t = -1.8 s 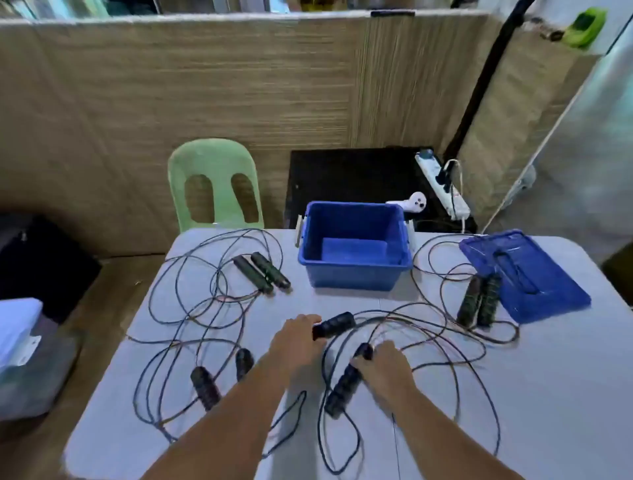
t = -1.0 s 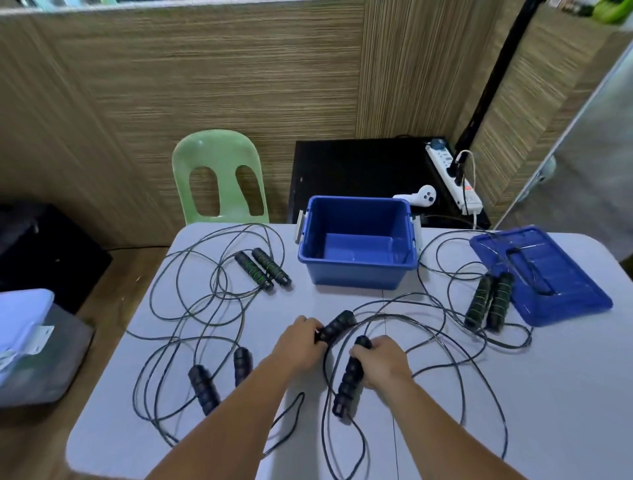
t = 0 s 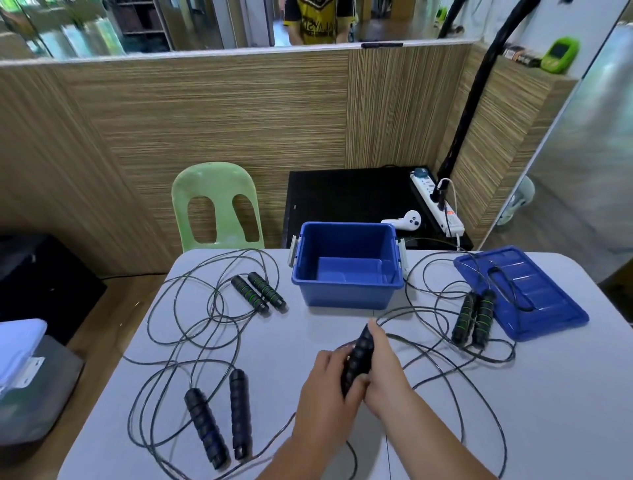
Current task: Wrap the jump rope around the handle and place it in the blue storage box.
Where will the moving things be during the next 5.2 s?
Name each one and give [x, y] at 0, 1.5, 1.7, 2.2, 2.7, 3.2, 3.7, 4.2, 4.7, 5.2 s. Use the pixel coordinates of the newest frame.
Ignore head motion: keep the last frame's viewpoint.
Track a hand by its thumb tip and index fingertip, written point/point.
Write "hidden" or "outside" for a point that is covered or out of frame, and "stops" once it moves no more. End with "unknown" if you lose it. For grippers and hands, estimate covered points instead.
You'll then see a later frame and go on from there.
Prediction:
black jump rope with foam handles: [358, 362] [487, 389] [491, 351] [545, 299] [604, 264] outside outside outside outside outside
left hand: [363, 374]/[357, 344] [518, 319]/[484, 359] [513, 307]/[472, 356] [535, 265]/[505, 309] [575, 275]/[578, 318] [593, 253]/[577, 322] [586, 281]/[577, 334] [576, 319]/[619, 366] [597, 347]/outside [563, 273]/[497, 285]
right hand: [364, 321]/[346, 345] [470, 404]/[478, 405] [489, 379]/[493, 361] [545, 327]/[532, 268] [565, 297]/[564, 231] outside outside outside outside outside

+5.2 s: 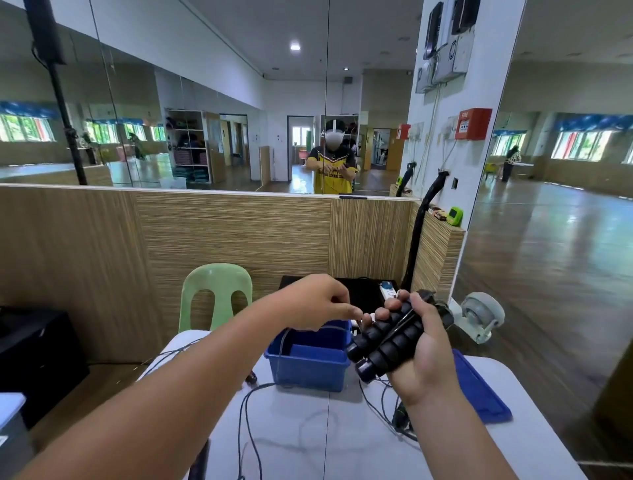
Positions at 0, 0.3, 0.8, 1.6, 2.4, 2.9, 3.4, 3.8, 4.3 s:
black jump rope with foam handles: [394, 336] [390, 339] [403, 323] [389, 316] [380, 344] [380, 346] [377, 332] [376, 324] [370, 326]
left hand: [363, 313]/[342, 320] [367, 297]/[349, 313] [375, 317]/[369, 334] [371, 363]/[367, 374] [339, 337]/[330, 339] [342, 296]/[347, 327] [336, 311]/[348, 334] [354, 341]/[365, 368] [361, 348]/[364, 384]
right hand: [409, 291]/[400, 295] [402, 297]/[395, 304] [418, 294]/[405, 302] [426, 279]/[407, 284] [395, 292]/[380, 297] [392, 302]/[382, 308] [389, 293]/[375, 304] [390, 291]/[382, 293] [405, 289]/[390, 295]

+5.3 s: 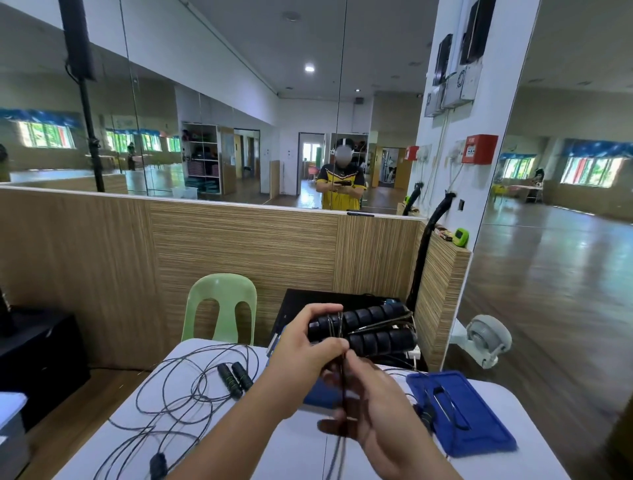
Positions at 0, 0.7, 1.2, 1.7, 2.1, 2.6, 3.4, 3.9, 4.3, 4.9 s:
black jump rope with foam handles: [360, 331] [360, 347] [367, 361] [359, 372] [342, 373] [327, 340] [348, 357] [347, 378] [334, 373] [331, 345]
left hand: [347, 342]/[345, 310] [319, 310]/[338, 327] [328, 319]/[348, 338] [326, 326]/[335, 348] [314, 327]/[319, 350] [299, 313]/[309, 332] [312, 319]/[324, 339] [320, 332]/[327, 350] [308, 331]/[310, 353] [300, 314]/[309, 334]
right hand: [344, 349]/[325, 364] [333, 372]/[331, 400] [362, 370]/[365, 384] [334, 336]/[364, 335] [332, 319]/[342, 340] [318, 345]/[310, 365] [334, 384]/[348, 406] [331, 337]/[357, 341] [333, 322]/[340, 344] [317, 365]/[312, 386]

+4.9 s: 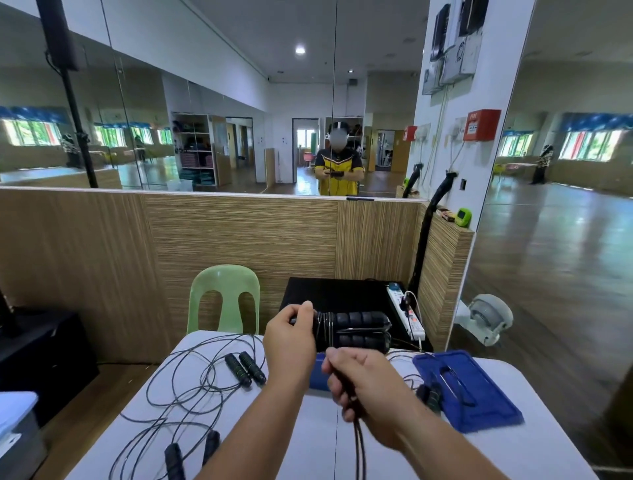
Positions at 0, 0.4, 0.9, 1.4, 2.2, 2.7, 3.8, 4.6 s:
black jump rope with foam handles: [341, 332] [352, 333] [356, 350] [337, 346] [331, 334] [346, 357] [322, 321] [356, 337]
left hand: [307, 302]/[318, 321] [313, 300]/[327, 321] [326, 306]/[333, 329] [306, 308]/[311, 333] [288, 309]/[306, 327] [314, 319]/[321, 340] [281, 302]/[299, 316] [320, 307]/[324, 326]
right hand: [328, 352]/[324, 373] [338, 373]/[340, 402] [359, 326]/[380, 327] [345, 289]/[359, 318] [336, 393]/[325, 411] [368, 354]/[375, 366] [331, 376]/[320, 400] [383, 342]/[399, 354]

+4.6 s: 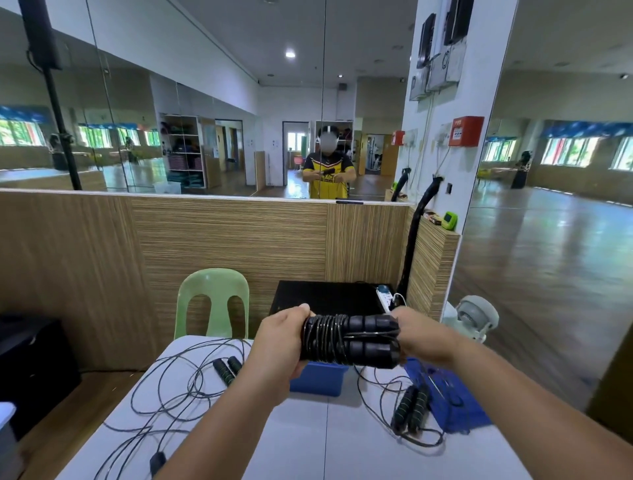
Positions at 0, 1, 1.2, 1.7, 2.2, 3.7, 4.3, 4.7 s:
black jump rope with foam handles: [343, 339] [340, 329] [339, 338] [337, 336] [331, 336] [358, 357] [349, 385] [345, 369]
left hand: [307, 310]/[311, 329] [337, 320]/[339, 285] [346, 364]/[358, 307] [328, 363]/[359, 326] [328, 359]/[356, 323] [358, 381]/[382, 327] [348, 410]/[375, 359] [342, 390]/[363, 362]
right hand: [370, 344]/[385, 356] [354, 289]/[364, 318] [353, 289]/[364, 318] [346, 293]/[363, 320] [335, 288]/[356, 318] [364, 379]/[359, 383] [354, 333]/[353, 324] [340, 328]/[354, 328]

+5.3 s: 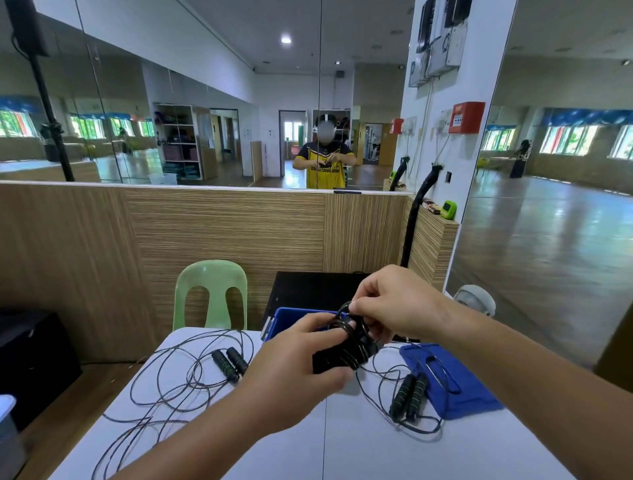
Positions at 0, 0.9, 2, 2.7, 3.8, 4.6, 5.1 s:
black jump rope with foam handles: [345, 346] [323, 339] [332, 348] [333, 355] [345, 374] [342, 370] [352, 367]
left hand: [349, 370]/[357, 348] [338, 354]/[340, 330] [345, 367]/[352, 344] [345, 369]/[330, 335] [353, 368]/[344, 337] [328, 350]/[346, 340] [329, 362]/[340, 336]
right hand: [356, 303]/[356, 316] [338, 340]/[331, 322] [345, 348]/[352, 357] [363, 362]/[364, 371] [384, 367]/[377, 373] [369, 383]/[366, 357] [355, 372]/[354, 358]

